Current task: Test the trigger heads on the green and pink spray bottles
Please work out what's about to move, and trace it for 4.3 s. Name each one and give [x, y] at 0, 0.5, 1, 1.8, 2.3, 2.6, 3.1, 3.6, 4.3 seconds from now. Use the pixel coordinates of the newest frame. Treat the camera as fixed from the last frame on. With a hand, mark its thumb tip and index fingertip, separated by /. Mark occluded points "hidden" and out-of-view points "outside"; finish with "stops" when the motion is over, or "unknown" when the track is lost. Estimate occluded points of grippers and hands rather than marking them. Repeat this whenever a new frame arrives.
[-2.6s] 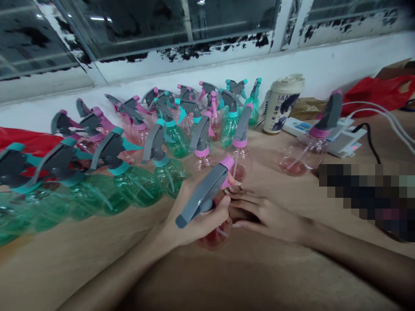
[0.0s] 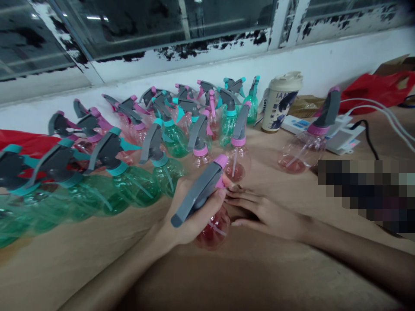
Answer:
pink spray bottle with gray trigger head: [209, 210] [210, 209] [210, 209] [210, 209] [210, 209] [209, 210] [209, 215] [208, 215] [286, 184]
left hand: [224, 192]/[227, 194] [220, 196]/[235, 180] unknown

